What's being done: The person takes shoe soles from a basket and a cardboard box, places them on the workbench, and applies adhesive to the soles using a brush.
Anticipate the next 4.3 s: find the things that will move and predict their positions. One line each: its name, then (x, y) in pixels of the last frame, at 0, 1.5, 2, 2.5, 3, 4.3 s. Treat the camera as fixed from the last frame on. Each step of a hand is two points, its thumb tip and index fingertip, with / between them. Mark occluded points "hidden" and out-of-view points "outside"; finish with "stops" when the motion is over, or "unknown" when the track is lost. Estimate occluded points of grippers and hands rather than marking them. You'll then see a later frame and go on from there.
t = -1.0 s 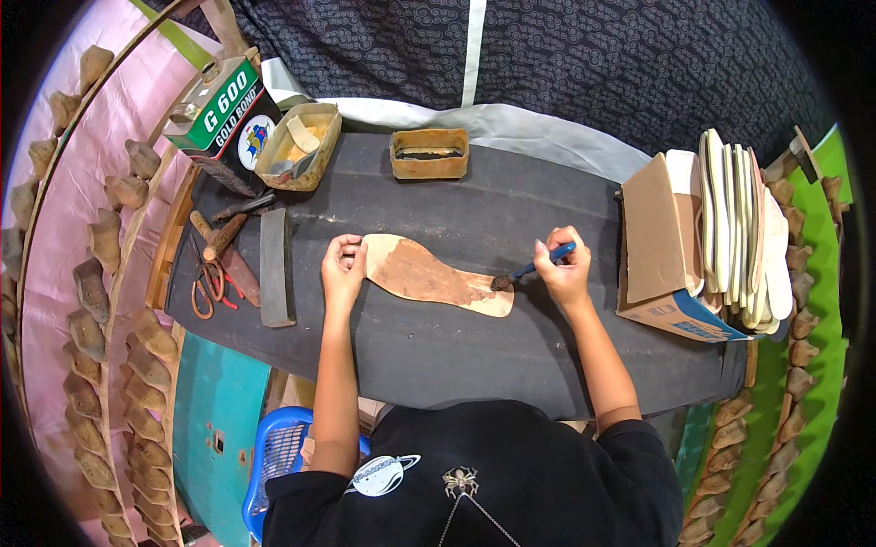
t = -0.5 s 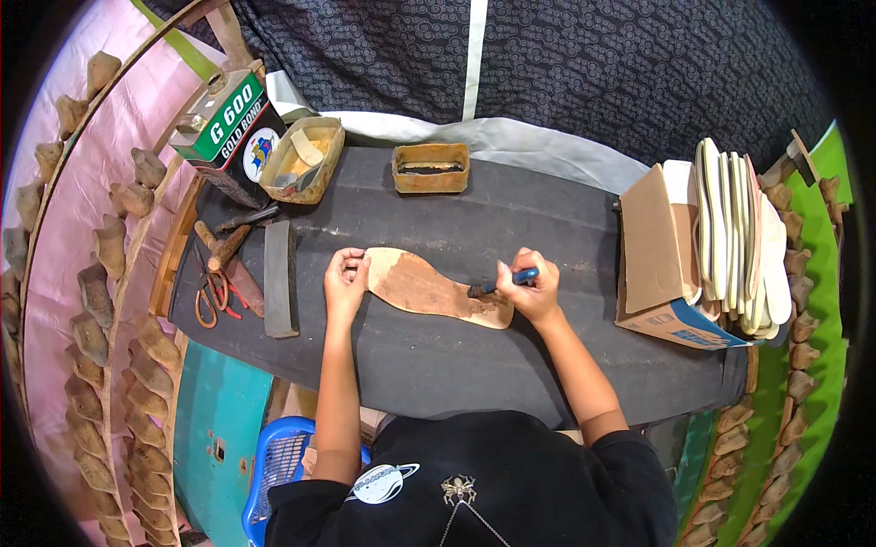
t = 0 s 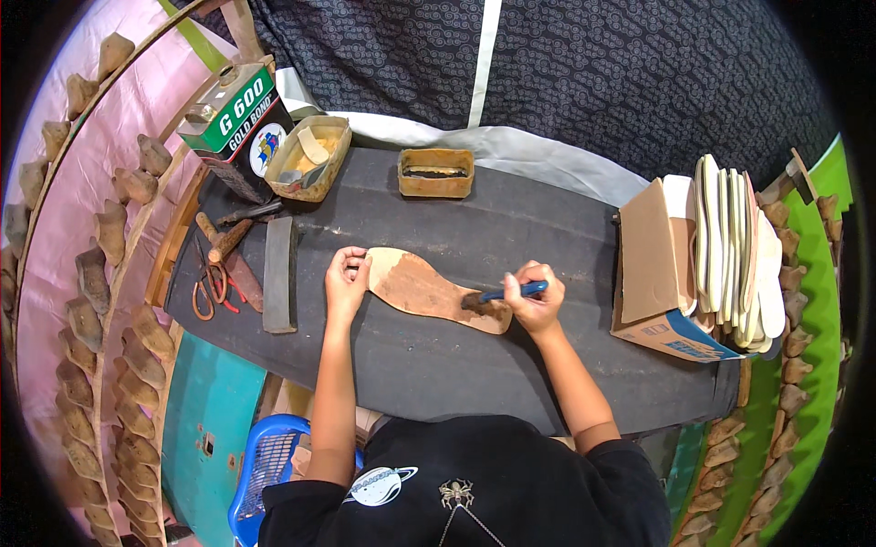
blue-handled glue brush: (504, 294) (488, 144) (511, 267) (494, 312) (492, 321) (508, 303)
tan and brown shoe sole: (435, 293) (442, 280) (424, 275) stops
right hand: (506, 278)/(523, 284) (489, 124)/(499, 132) (532, 237)/(539, 242) (495, 302)/(508, 304) (496, 311)/(510, 314) (520, 294)/(532, 295)

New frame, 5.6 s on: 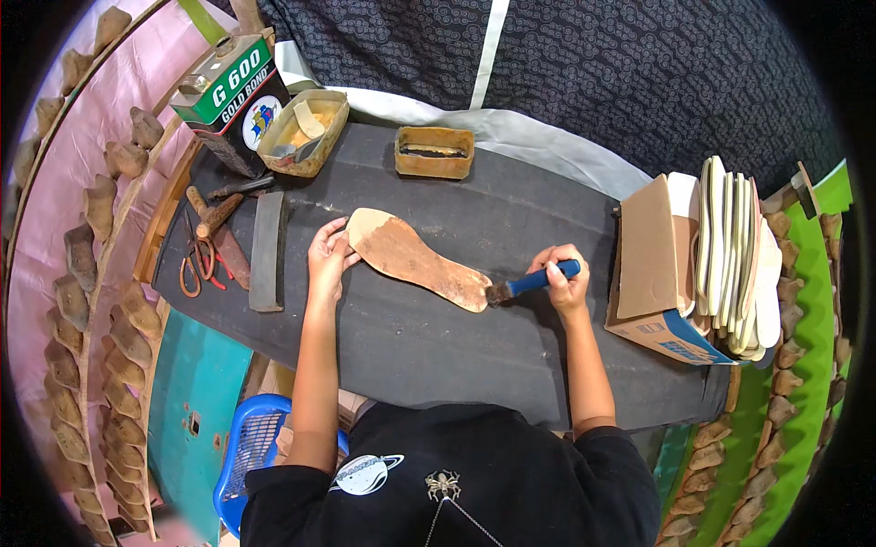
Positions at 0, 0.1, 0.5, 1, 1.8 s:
blue-handled glue brush: (532, 282) (533, 284) (532, 278) (529, 267) (524, 253)
right hand: (548, 265)/(548, 265) (549, 269)/(549, 269) (545, 265)/(546, 267) (541, 249)/(542, 252) (532, 231)/(534, 236)

